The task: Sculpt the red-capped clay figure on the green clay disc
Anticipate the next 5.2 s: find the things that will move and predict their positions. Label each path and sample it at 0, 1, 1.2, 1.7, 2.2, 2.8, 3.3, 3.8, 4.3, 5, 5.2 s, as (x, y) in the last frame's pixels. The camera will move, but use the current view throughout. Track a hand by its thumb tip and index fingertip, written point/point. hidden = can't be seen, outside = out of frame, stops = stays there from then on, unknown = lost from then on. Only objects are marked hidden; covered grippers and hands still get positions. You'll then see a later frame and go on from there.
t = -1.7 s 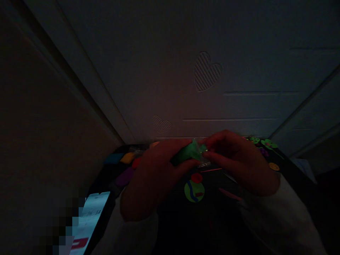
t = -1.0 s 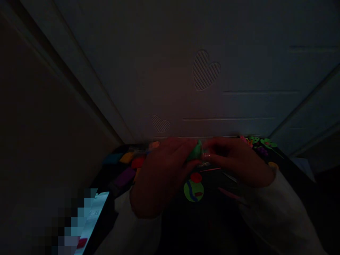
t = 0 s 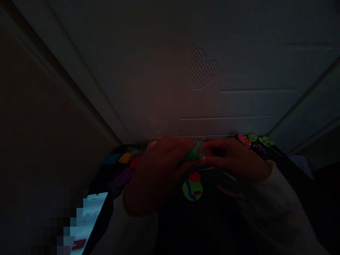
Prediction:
bag of green clay: (193, 152) (192, 154) (176, 148) (169, 140) (182, 178) (192, 158) (191, 167) (191, 168) (196, 168) (198, 173) (202, 171)
small green clay piece: hidden (212, 153) (230, 131) hidden hidden (221, 210) stops
left hand: (194, 161)/(196, 145) (193, 163)/(195, 147) (185, 155)/(181, 138) (179, 138)/(178, 128) (188, 172)/(189, 163) (200, 159)/(203, 147) (207, 176)/(206, 153) (211, 180)/(205, 156) (217, 183)/(207, 155) (219, 186)/(211, 155) (219, 184)/(216, 158)
right hand: (199, 162)/(199, 160) (205, 161)/(205, 160) (230, 133)/(230, 128) (221, 165)/(214, 168) (219, 205)/(214, 192) (214, 155)/(204, 146) (213, 176)/(196, 160) (212, 173)/(201, 163) (216, 162)/(214, 168) (214, 168)/(210, 167) (217, 160)/(216, 166)

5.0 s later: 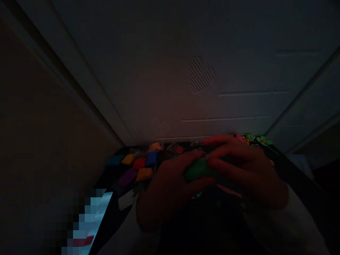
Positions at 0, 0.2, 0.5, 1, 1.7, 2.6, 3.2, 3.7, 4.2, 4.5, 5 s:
bag of green clay: (198, 169) (201, 167) (198, 170) (201, 171) (200, 156) (198, 166) (197, 156) (200, 155) (198, 156) (199, 155) (197, 157)
left hand: (217, 180)/(209, 154) (217, 178)/(213, 156) (215, 182)/(211, 161) (215, 179)/(214, 162) (197, 163)/(200, 149) (197, 160)/(200, 148) (192, 161)/(195, 144) (192, 161)/(197, 144) (194, 162)/(197, 144) (193, 162)/(198, 144) (199, 162)/(197, 146)
right hand: (211, 164)/(208, 164) (214, 157)/(213, 162) (210, 164)/(212, 150) (211, 159)/(209, 164) (211, 164)/(207, 152) (206, 160)/(205, 166) (211, 153)/(211, 150) (207, 158)/(210, 158) (214, 152)/(215, 156) (209, 156)/(214, 157) (213, 155)/(206, 141)

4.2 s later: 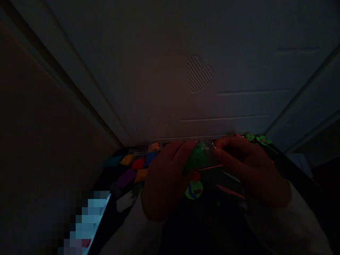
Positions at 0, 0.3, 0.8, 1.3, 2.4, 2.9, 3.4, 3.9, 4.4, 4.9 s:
bag of green clay: (197, 157) (198, 156) (195, 157) (190, 160) (189, 165) (187, 159) (187, 157) (191, 155) (196, 157) (197, 157)
left hand: (193, 163)/(196, 144) (192, 162)/(196, 145) (198, 163)/(195, 146) (199, 164)/(193, 142) (204, 178)/(201, 156) (200, 169)/(198, 148) (196, 168)/(193, 146) (199, 167)/(196, 147) (192, 161)/(193, 152) (185, 159)/(188, 157)
right hand: (213, 153)/(214, 156) (208, 157)/(213, 157) (212, 155)/(204, 141) (204, 165)/(193, 144) (206, 168)/(189, 157) (205, 163)/(191, 154) (207, 163)/(201, 160) (210, 158)/(206, 148) (211, 153)/(209, 154) (210, 154)/(209, 155)

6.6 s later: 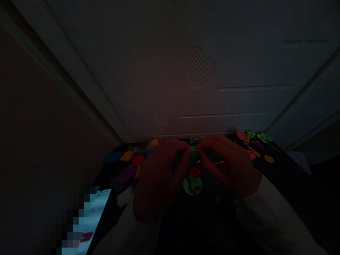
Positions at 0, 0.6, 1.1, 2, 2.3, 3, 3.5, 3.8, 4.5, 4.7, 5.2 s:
bag of green clay: (191, 157) (191, 157) (194, 158) (195, 159) (175, 144) (128, 164) (108, 173) stops
small green clay piece: (217, 200) (217, 200) (217, 200) hidden hidden hidden (215, 172) (205, 147) (202, 148) (197, 145) (187, 139)
left hand: (188, 154)/(189, 153) (179, 151)/(181, 149) (188, 154)/(191, 154) (187, 153)/(184, 157) (160, 143)/(156, 148) unknown
right hand: (203, 154)/(198, 152) (204, 152)/(200, 151) (201, 156)/(196, 154) (204, 153)/(200, 151) (208, 151)/(211, 137) (222, 204)/(219, 192) (218, 176)/(211, 170) (206, 153)/(208, 147) (213, 158)/(209, 145) (224, 152)/(221, 141) (236, 141)/(232, 131)

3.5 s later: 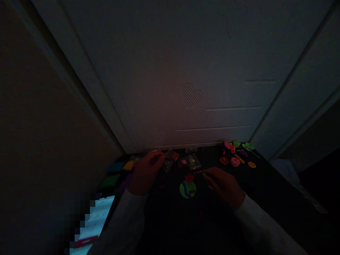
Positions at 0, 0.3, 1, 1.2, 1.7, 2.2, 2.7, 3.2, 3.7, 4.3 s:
small green clay piece: (205, 175) (195, 154) (192, 155) (189, 152) (181, 148) (174, 144) (167, 141) (174, 145) stops
left hand: (164, 156)/(164, 155) (185, 151)/(190, 153) (193, 157)/(197, 153) (190, 154)/(193, 148) (173, 143)/(175, 150) (155, 137)/(158, 138) (166, 141)/(168, 136) (175, 146)/(176, 143) stops
right hand: (206, 178)/(201, 174) (195, 158)/(196, 153) (199, 161)/(196, 152) (207, 157)/(203, 149) (215, 149)/(211, 142) stops

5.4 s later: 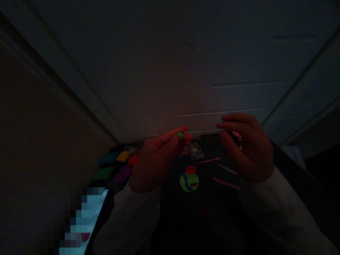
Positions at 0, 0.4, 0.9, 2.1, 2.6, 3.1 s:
small green clay piece: (180, 135) (183, 142) (193, 142) hidden hidden hidden
left hand: (181, 136)/(186, 129) (181, 133)/(188, 143) (192, 142)/(193, 128) (186, 144)/(201, 134) unknown
right hand: (223, 137)/(217, 127) (219, 140)/(214, 131) (206, 150)/(200, 139) (198, 192)/(187, 139) (177, 225)/(176, 183) unknown

